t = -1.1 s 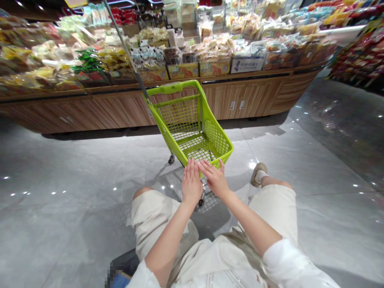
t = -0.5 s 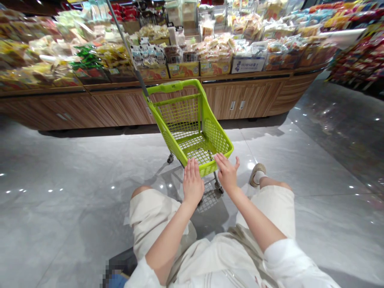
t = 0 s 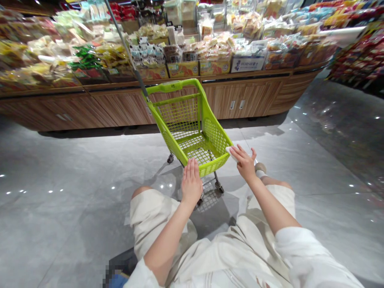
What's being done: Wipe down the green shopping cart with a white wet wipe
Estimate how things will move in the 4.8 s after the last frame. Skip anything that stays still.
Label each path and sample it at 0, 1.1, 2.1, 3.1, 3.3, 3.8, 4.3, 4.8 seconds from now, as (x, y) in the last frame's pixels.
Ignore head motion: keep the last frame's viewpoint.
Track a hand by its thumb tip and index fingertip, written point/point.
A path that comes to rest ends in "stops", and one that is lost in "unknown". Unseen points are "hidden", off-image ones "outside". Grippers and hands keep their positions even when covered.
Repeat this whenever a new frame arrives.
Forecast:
white wet wipe: (229, 150) (213, 158) (198, 163) (211, 160) (229, 149) (208, 161) (204, 161) (228, 150)
right hand: (240, 162)/(228, 150) (220, 170)/(211, 155) (205, 178)/(194, 164) (224, 167)/(211, 159) (240, 160)/(229, 147) (220, 170)/(206, 161) (210, 173)/(200, 161) (238, 160)/(226, 149)

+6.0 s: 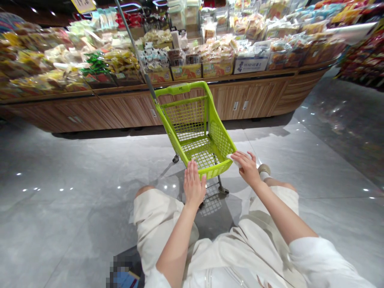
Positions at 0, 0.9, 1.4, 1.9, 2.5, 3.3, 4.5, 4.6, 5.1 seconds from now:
green shopping cart: (194, 132) (216, 131) (232, 132) (240, 132) stops
white wet wipe: (230, 157) (194, 166) (243, 141) (210, 164) (215, 163) (218, 161) (214, 164) (213, 164) (223, 159)
left hand: (203, 175)/(196, 161) (189, 162)/(188, 154) (200, 166)/(201, 156) (209, 175)/(207, 159) (211, 177)/(210, 160) stops
right hand: (243, 168)/(230, 156) (201, 172)/(191, 167) (250, 148)/(240, 137) (221, 174)/(208, 167) (223, 174)/(210, 163) (230, 170)/(216, 162) (223, 175)/(210, 164) (222, 176)/(208, 167) (231, 170)/(219, 158)

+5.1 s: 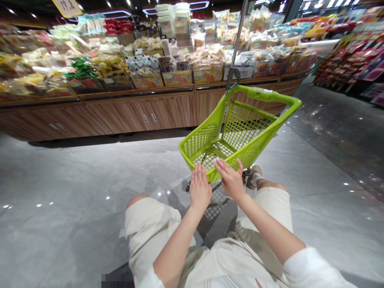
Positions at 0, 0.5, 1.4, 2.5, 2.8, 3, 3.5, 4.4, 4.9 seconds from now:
white wet wipe: (216, 163) (238, 150) (236, 153) (206, 170) (232, 157) (225, 158) (235, 155) (220, 163) (237, 152)
right hand: (224, 174)/(212, 163) (246, 162)/(236, 148) (243, 161)/(230, 149) (215, 181)/(202, 172) (240, 164)/(226, 152) (234, 171)/(222, 156) (242, 163)/(231, 150) (228, 175)/(215, 161) (244, 162)/(234, 148)

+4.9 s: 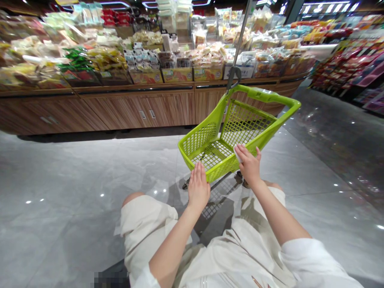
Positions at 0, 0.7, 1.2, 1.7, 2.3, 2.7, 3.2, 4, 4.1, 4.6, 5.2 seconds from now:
white wet wipe: (237, 151) (231, 155) (234, 156) (213, 167) (208, 169) (227, 156) (236, 153) (227, 156) (215, 164) (234, 155) (235, 155)
right hand: (244, 161)/(234, 147) (240, 164)/(231, 149) (240, 164)/(229, 151) (224, 177)/(209, 166) (218, 180)/(204, 170) (236, 168)/(225, 153) (244, 162)/(234, 148) (235, 168)/(225, 154) (222, 177)/(210, 164) (240, 164)/(231, 149) (241, 164)/(231, 150)

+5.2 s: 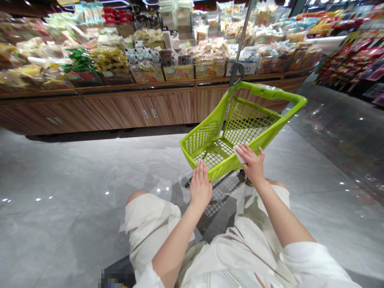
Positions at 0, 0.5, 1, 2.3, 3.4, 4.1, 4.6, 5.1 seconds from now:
white wet wipe: (238, 154) (213, 167) (235, 156) (235, 155) (223, 160) (235, 157) (216, 166) (218, 164)
left hand: (209, 183)/(206, 163) (207, 183)/(205, 163) (217, 187)/(212, 166) stops
right hand: (244, 162)/(233, 149) (226, 177)/(211, 166) (242, 164)/(232, 151) (244, 164)/(232, 151) (235, 169)/(220, 159) (243, 164)/(230, 151) (230, 176)/(213, 166) (229, 176)/(215, 163)

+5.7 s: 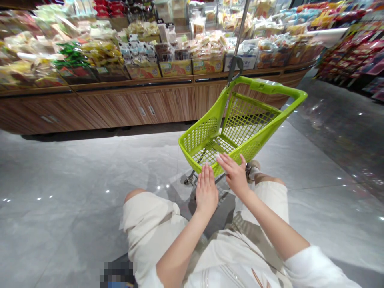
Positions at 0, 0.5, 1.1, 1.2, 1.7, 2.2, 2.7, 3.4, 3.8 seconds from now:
white wet wipe: (219, 159) (237, 148) (238, 148) (231, 151) (236, 150) (216, 163) (214, 164) (211, 164) (237, 150)
right hand: (229, 172)/(215, 158) (245, 158)/(234, 144) (245, 159)/(234, 145) (240, 163)/(228, 149) (244, 159)/(231, 146) (229, 172)/(213, 162) (226, 176)/(211, 163) (224, 176)/(209, 163) (245, 158)/(234, 145)

